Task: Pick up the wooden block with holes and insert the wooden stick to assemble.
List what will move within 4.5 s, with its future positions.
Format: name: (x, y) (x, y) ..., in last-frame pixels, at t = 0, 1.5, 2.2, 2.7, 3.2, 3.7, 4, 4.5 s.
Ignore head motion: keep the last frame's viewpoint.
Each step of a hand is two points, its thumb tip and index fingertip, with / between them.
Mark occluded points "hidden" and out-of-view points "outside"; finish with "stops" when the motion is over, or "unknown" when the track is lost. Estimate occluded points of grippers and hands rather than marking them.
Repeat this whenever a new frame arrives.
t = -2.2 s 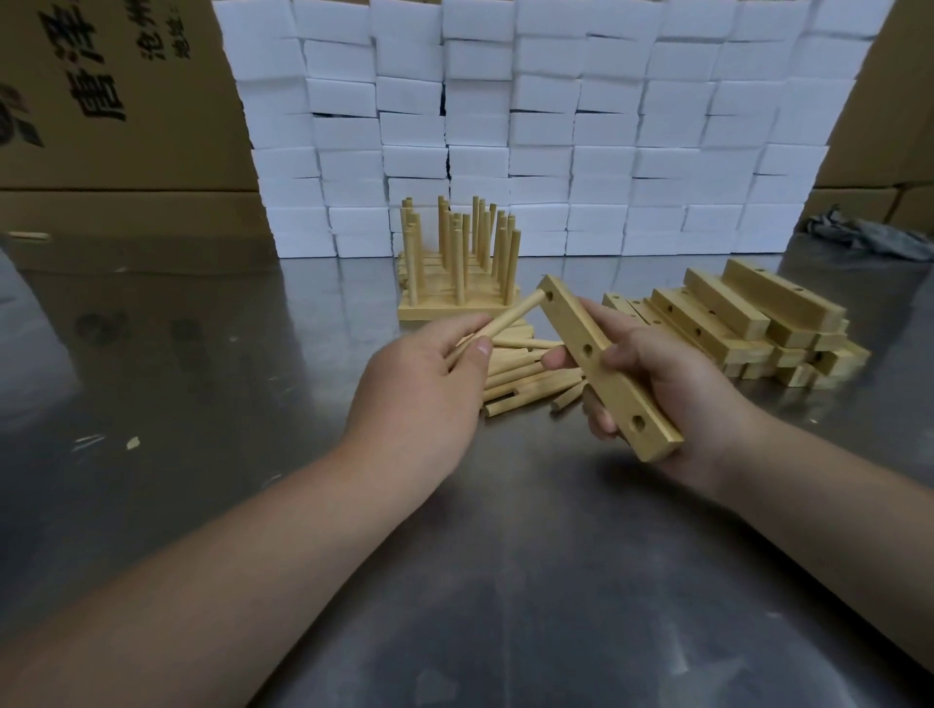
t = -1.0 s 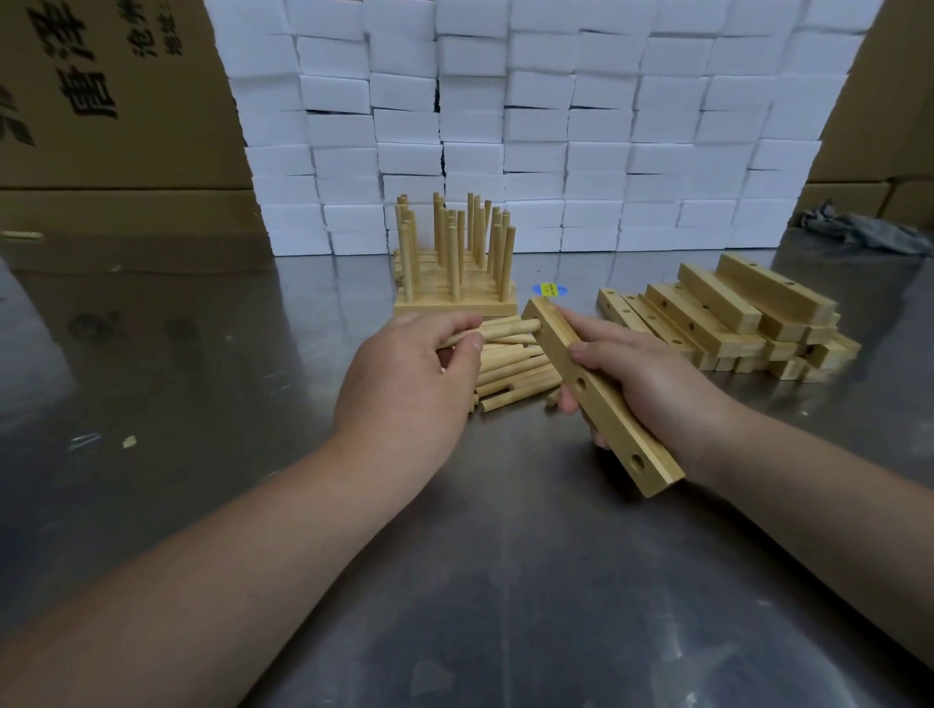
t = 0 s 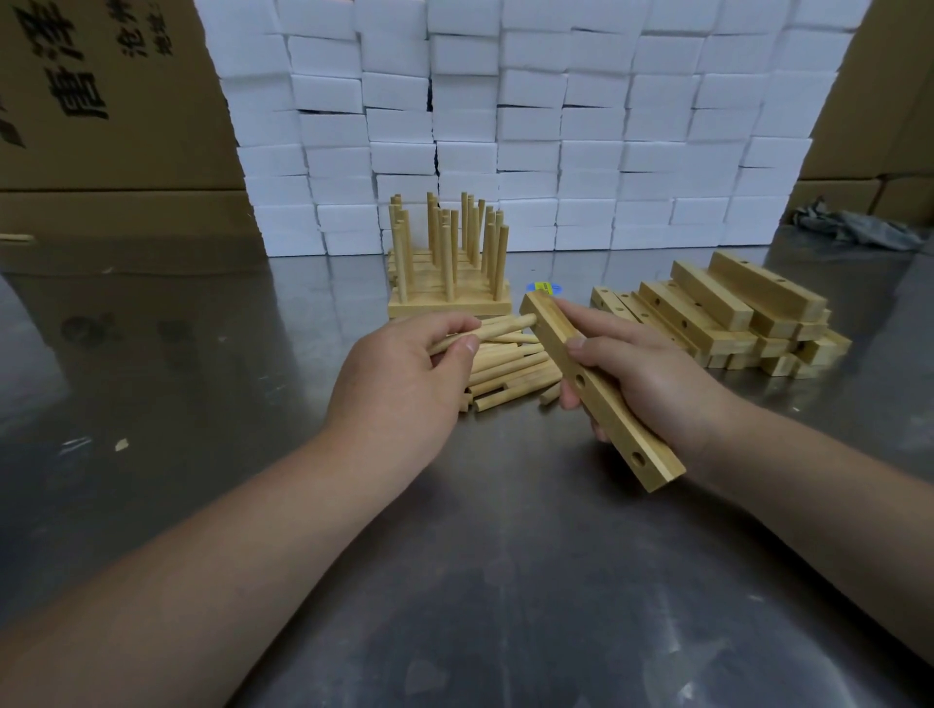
wooden block with holes: (603, 390) (589, 395) (590, 396) (591, 398) (593, 399) (584, 408) (580, 410) (617, 363)
wooden stick: (483, 333) (482, 339) (478, 343) (478, 344) (483, 340) (484, 351) (484, 353) (543, 279)
left hand: (473, 326)/(493, 317) (468, 343)/(487, 344) (480, 344)/(489, 330) (482, 342)/(491, 321) (481, 338)/(489, 317) (481, 341)/(499, 338) (480, 342)/(496, 358) (445, 369)/(465, 352)
right hand: (559, 333)/(533, 287) (548, 337)/(520, 291) (545, 343)/(522, 290) (544, 341)/(524, 293) (542, 342)/(512, 287) (531, 352)/(510, 297) (529, 352)/(511, 299) (605, 302)/(584, 299)

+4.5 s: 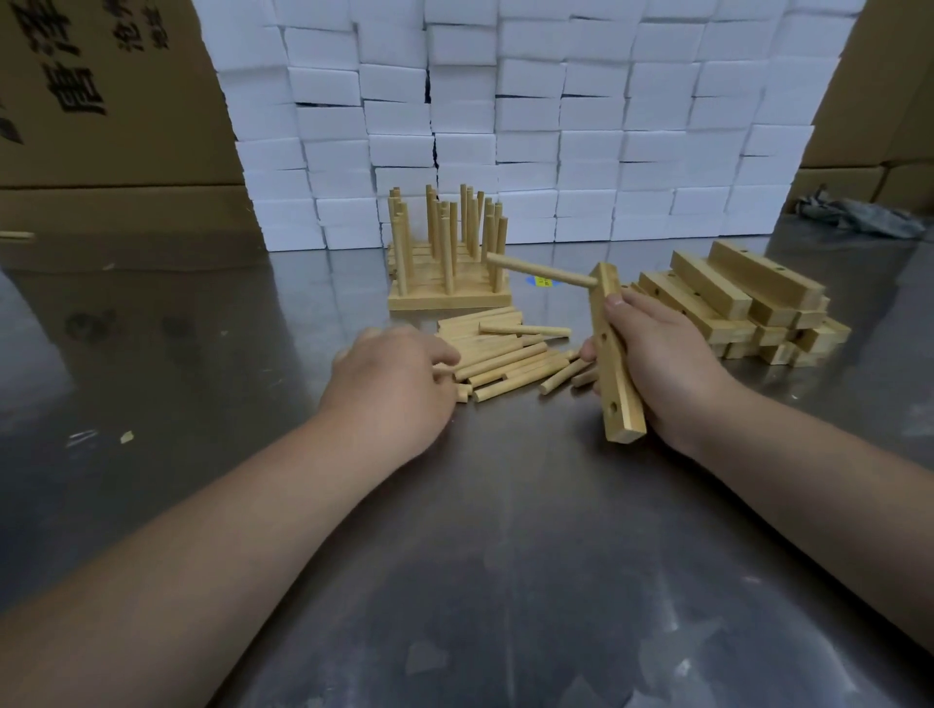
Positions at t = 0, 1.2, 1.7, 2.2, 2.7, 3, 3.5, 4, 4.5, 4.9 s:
wooden block with holes: (616, 353) (575, 369) (578, 368) (574, 372) (575, 362) (580, 356) (588, 356) stops
wooden stick: (541, 270) (471, 288) (470, 299) (467, 310) (463, 292) (490, 264) (504, 262) (500, 264) (501, 270) (495, 273)
wooden stick: hidden (511, 362) (517, 368) (519, 373) (523, 372) (514, 372) (494, 324) (503, 332) (508, 345) (507, 344)
left hand: (445, 361)/(465, 343) (500, 367)/(532, 346) (516, 361)/(538, 343) (516, 362)/(512, 381) (517, 358)/(504, 413) (522, 366)/(531, 370) (485, 309)/(480, 307) (488, 326)/(487, 324) (495, 328)/(513, 336) (495, 327)/(508, 343)
right hand: (603, 292)/(583, 289) (556, 326)/(522, 290) (558, 312)/(525, 274) (549, 312)/(533, 253) (551, 308)/(544, 246) (571, 292)/(550, 259) (581, 296)/(564, 281) (579, 295)/(561, 283) (579, 296)/(567, 265) (574, 295)/(562, 253)

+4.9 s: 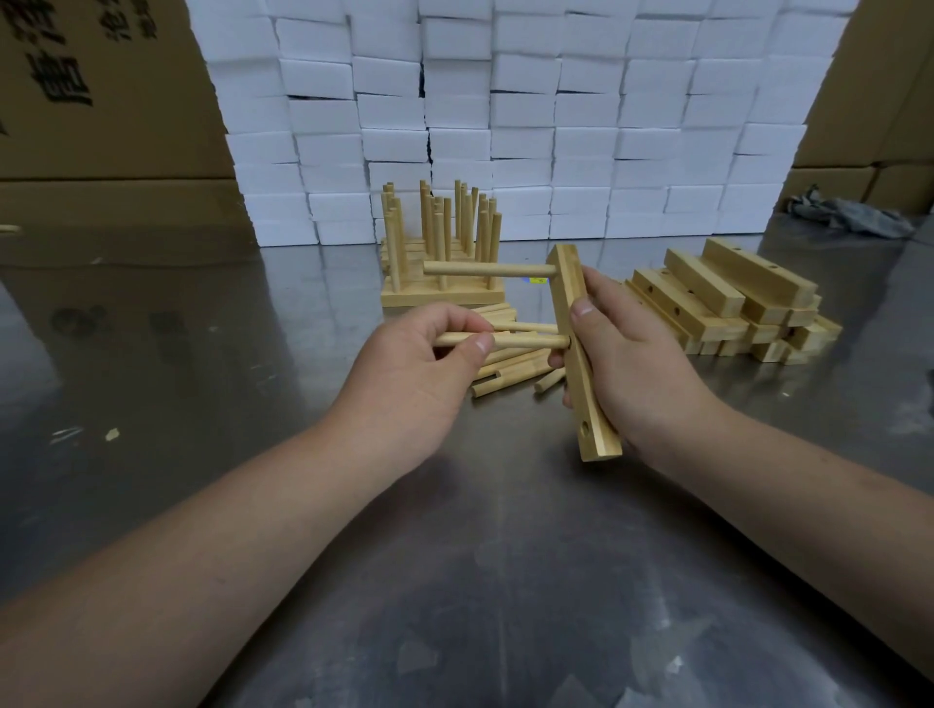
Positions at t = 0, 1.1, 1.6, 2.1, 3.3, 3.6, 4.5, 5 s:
wooden block with holes: (582, 352) (581, 353) (575, 352) (591, 336) (598, 309) (589, 311) (583, 306) (578, 300)
wooden stick: (489, 269) (483, 270) (477, 273) (523, 248) (532, 226) (512, 241) (499, 235) (484, 230)
wooden stick: (501, 340) (505, 346) (501, 346) (523, 300) (536, 273) (519, 287) (511, 291) (502, 295)
left hand: (488, 323)/(501, 339) (501, 327)/(512, 352) (490, 312)/(494, 341) (512, 389)/(507, 360) (507, 349)/(517, 346) (508, 356)/(512, 364) (530, 368)/(549, 349) (535, 371)/(550, 362)
right hand: (568, 291)/(556, 249) (566, 293)/(545, 253) (561, 294)/(541, 250) (595, 288)/(575, 288) (608, 293)/(581, 269) (592, 294)/(572, 270) (589, 296)/(565, 264) (589, 293)/(562, 258)

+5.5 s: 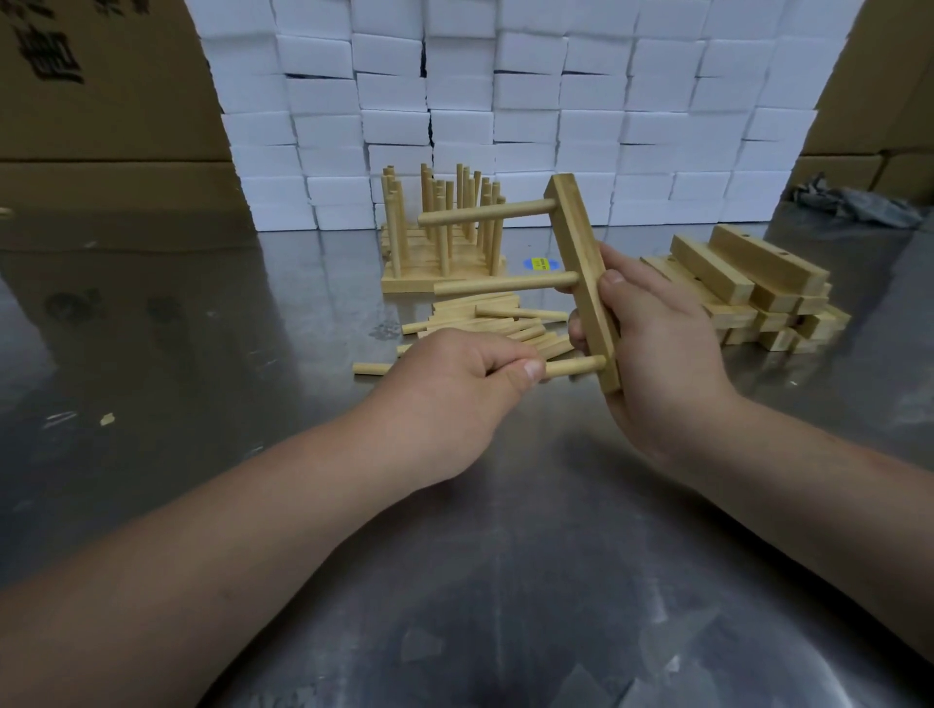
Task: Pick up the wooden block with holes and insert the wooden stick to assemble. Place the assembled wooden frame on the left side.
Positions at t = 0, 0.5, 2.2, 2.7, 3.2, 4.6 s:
wooden block with holes: (584, 283) (576, 283) (558, 239) (525, 270) (532, 270) (503, 258)
wooden stick: (486, 212) (487, 207) (542, 165) (509, 206) (515, 205) (488, 197)
wooden stick: (505, 283) (500, 277) (563, 167) (517, 215) (523, 215) (489, 212)
wooden stick: (547, 369) (527, 363) (605, 168) (532, 224) (539, 228) (502, 225)
left hand: (543, 354)/(563, 394) (536, 348)/(524, 366) (501, 349)/(503, 360) (504, 352)/(502, 370) (505, 353)/(501, 374) (485, 344)/(488, 340)
right hand: (599, 277)/(571, 240) (566, 277)/(567, 256) (557, 239)/(564, 250) (532, 278)/(535, 281) (562, 288)/(564, 293) (651, 252)/(660, 259)

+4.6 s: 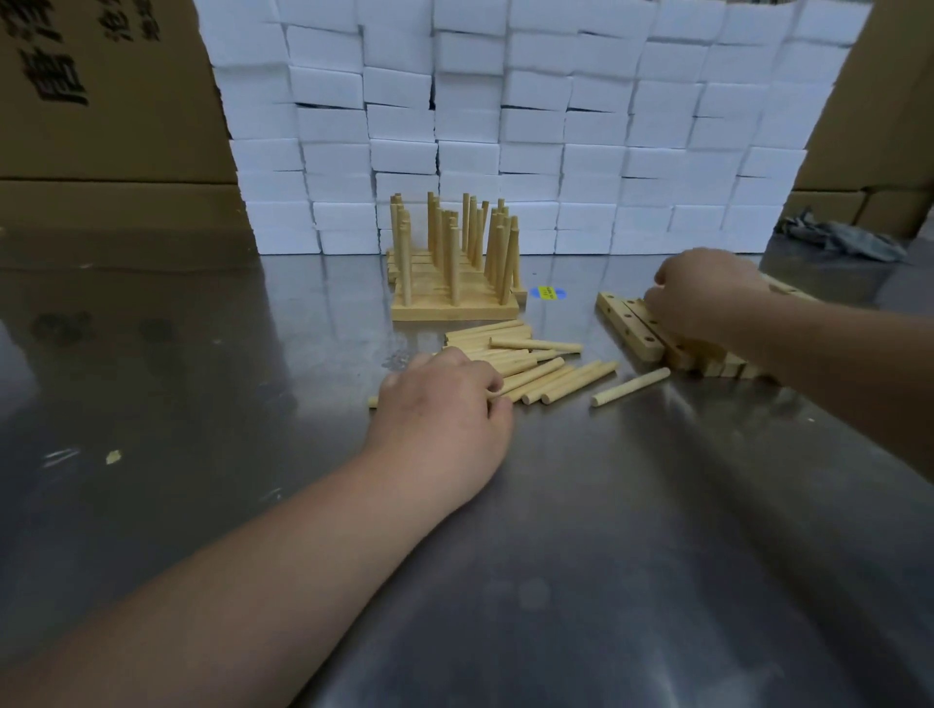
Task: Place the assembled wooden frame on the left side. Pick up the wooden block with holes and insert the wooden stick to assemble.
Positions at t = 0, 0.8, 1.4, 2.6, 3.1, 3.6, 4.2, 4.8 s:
wooden block with holes: (629, 326) (628, 336) (611, 340) (621, 265) (584, 332) (585, 353) (572, 388) (578, 396)
wooden stick: hidden hidden hidden (476, 344) (518, 346) (505, 338) (488, 325) (473, 335)
left hand: (507, 379)/(507, 373) (496, 392)/(490, 384) (492, 394)/(491, 392) (464, 339)/(453, 346) (515, 337)/(512, 354) (482, 347)/(516, 323) (470, 329)/(491, 295) (483, 326)/(489, 305)
right hand: (661, 285)/(669, 292) (624, 342)/(641, 350) (635, 341)/(631, 333) (645, 285)/(612, 284) (570, 318)/(568, 336) (570, 334)/(550, 347) (555, 342)/(519, 311) (554, 348)/(527, 320)

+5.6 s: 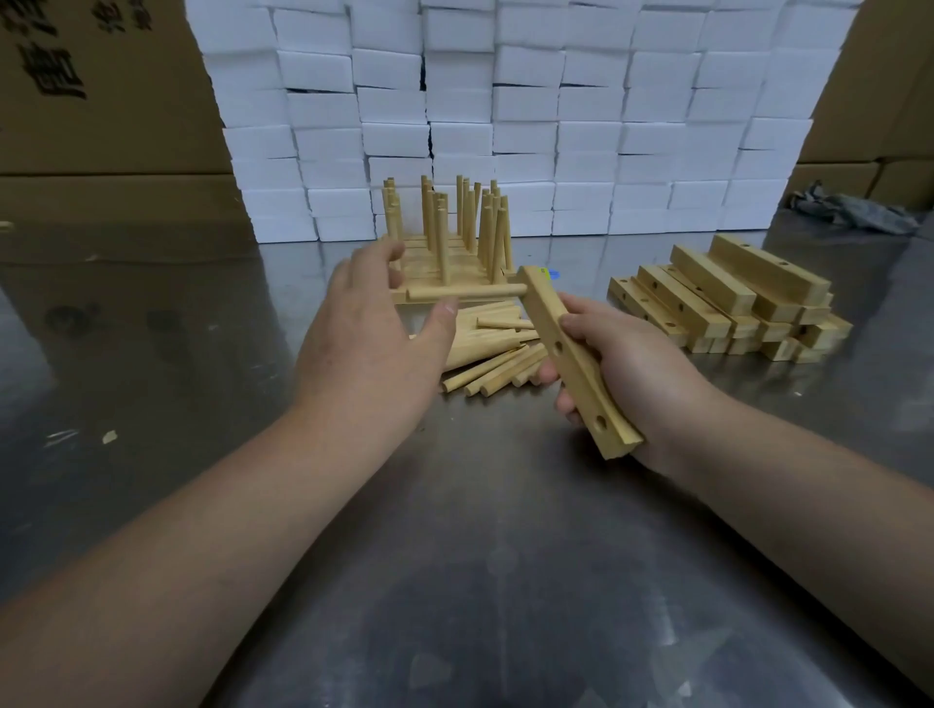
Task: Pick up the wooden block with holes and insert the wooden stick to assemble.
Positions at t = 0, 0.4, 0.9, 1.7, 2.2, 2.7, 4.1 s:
wooden block with holes: (576, 362) (571, 358) (588, 346) (581, 335) (593, 319) (579, 317) (572, 325)
wooden stick: (466, 292) (446, 284) (465, 316) (513, 347) (547, 396) (545, 402) (523, 389)
left hand: (450, 283)/(405, 218) (417, 272)/(432, 273) (440, 287)/(448, 286) (523, 349)/(550, 368) (543, 401)/(572, 369) (549, 399)/(596, 371) (473, 365)/(476, 365)
right hand: (554, 313)/(526, 284) (554, 313)/(529, 282) (582, 298)/(564, 277) (575, 285)/(553, 269) (576, 293)/(555, 274) (562, 294)/(545, 259) (571, 301)/(553, 265)

